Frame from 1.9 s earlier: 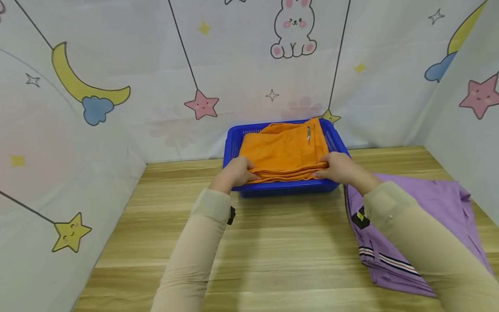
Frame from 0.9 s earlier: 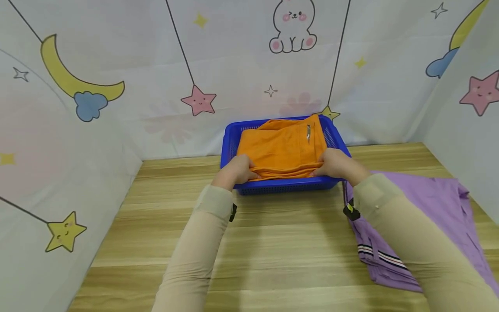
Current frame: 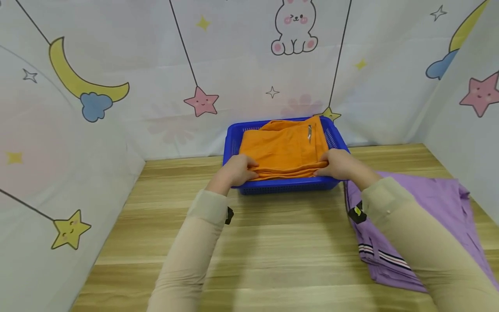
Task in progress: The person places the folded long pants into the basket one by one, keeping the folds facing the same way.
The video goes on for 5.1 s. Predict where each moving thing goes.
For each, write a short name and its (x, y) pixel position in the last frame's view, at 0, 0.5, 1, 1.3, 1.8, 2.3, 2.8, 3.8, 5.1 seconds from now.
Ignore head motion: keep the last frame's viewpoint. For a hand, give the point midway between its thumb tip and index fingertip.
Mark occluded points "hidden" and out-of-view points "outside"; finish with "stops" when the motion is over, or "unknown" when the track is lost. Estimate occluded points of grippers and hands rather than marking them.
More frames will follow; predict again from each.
folded purple pants: (431, 221) (431, 221) (431, 221) (431, 221) (431, 221) (431, 221) (431, 221) (421, 230) (412, 233)
left hand: (255, 169) (255, 169) (256, 173) (256, 175) (255, 179) (254, 185) (257, 191) (264, 198) (284, 207)
right hand: (312, 173) (312, 171) (313, 167) (314, 170) (317, 179) (328, 195) (346, 220) (354, 231) (356, 245)

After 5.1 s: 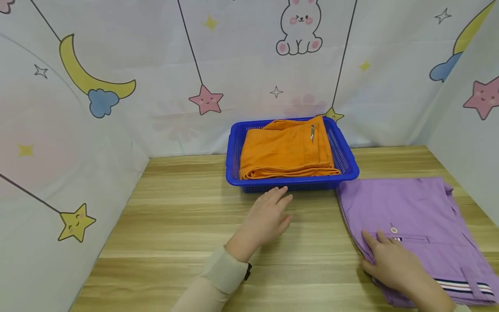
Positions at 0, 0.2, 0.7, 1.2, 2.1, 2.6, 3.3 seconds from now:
folded purple pants: (412, 231) (413, 232) (408, 236) (404, 238) (409, 238) stops
left hand: (286, 206) (291, 207) (294, 208) (305, 211) (333, 203) (333, 201) (333, 211)
right hand: (356, 245) (357, 247) (359, 259) (359, 268) (360, 274) (374, 284) (396, 285)

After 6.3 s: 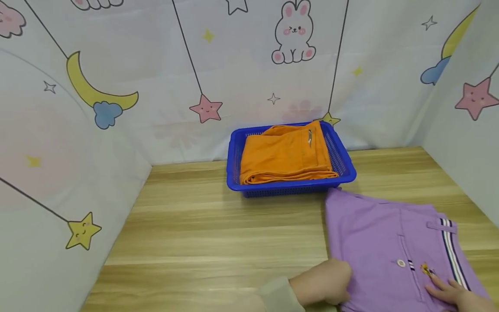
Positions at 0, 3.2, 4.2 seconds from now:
folded purple pants: (394, 257) (314, 250) (312, 250)
left hand: (336, 288) (253, 282) (261, 230)

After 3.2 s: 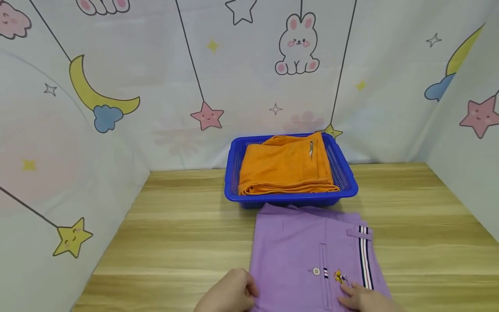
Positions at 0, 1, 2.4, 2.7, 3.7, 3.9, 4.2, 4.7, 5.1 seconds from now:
left hand: (248, 297) (259, 242) (257, 247) (258, 252) (258, 264) stops
right hand: (333, 303) (328, 230) (333, 225) (336, 227) (342, 224) (342, 222) (345, 218) (346, 210) (346, 213)

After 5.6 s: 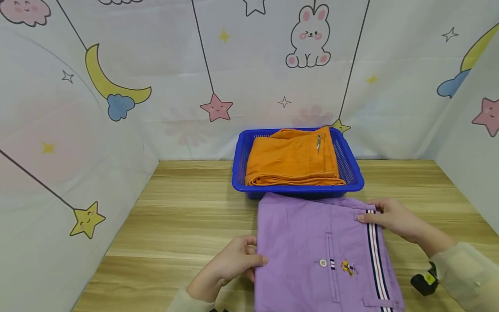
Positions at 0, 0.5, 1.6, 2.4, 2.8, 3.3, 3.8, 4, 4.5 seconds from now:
folded purple pants: (320, 257) (320, 258) (321, 257) (322, 256) (321, 255) (320, 254) (322, 253) (323, 251) (324, 248)
right hand: (351, 215) (351, 214) (352, 209) (352, 207) (352, 206) (352, 204) (354, 200) (356, 198) (358, 192)

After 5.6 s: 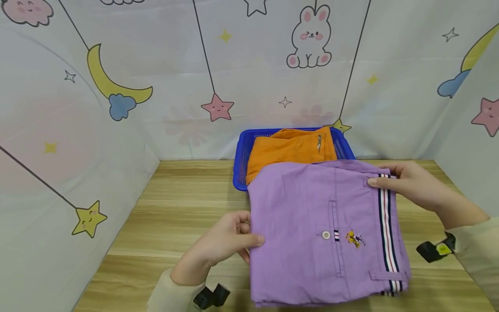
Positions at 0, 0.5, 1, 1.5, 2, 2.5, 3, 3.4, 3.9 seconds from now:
folded purple pants: (323, 231) (320, 223) (316, 215) (315, 207) (314, 200) (311, 194) (308, 189) (305, 186) (304, 182)
left hand: (259, 235) (258, 226) (256, 218) (256, 211) (255, 203) (254, 196) (251, 189) (250, 186) (250, 181)
right hand: (359, 176) (360, 171) (357, 165) (355, 160) (354, 154) (353, 149) (348, 145) (346, 145) (344, 141)

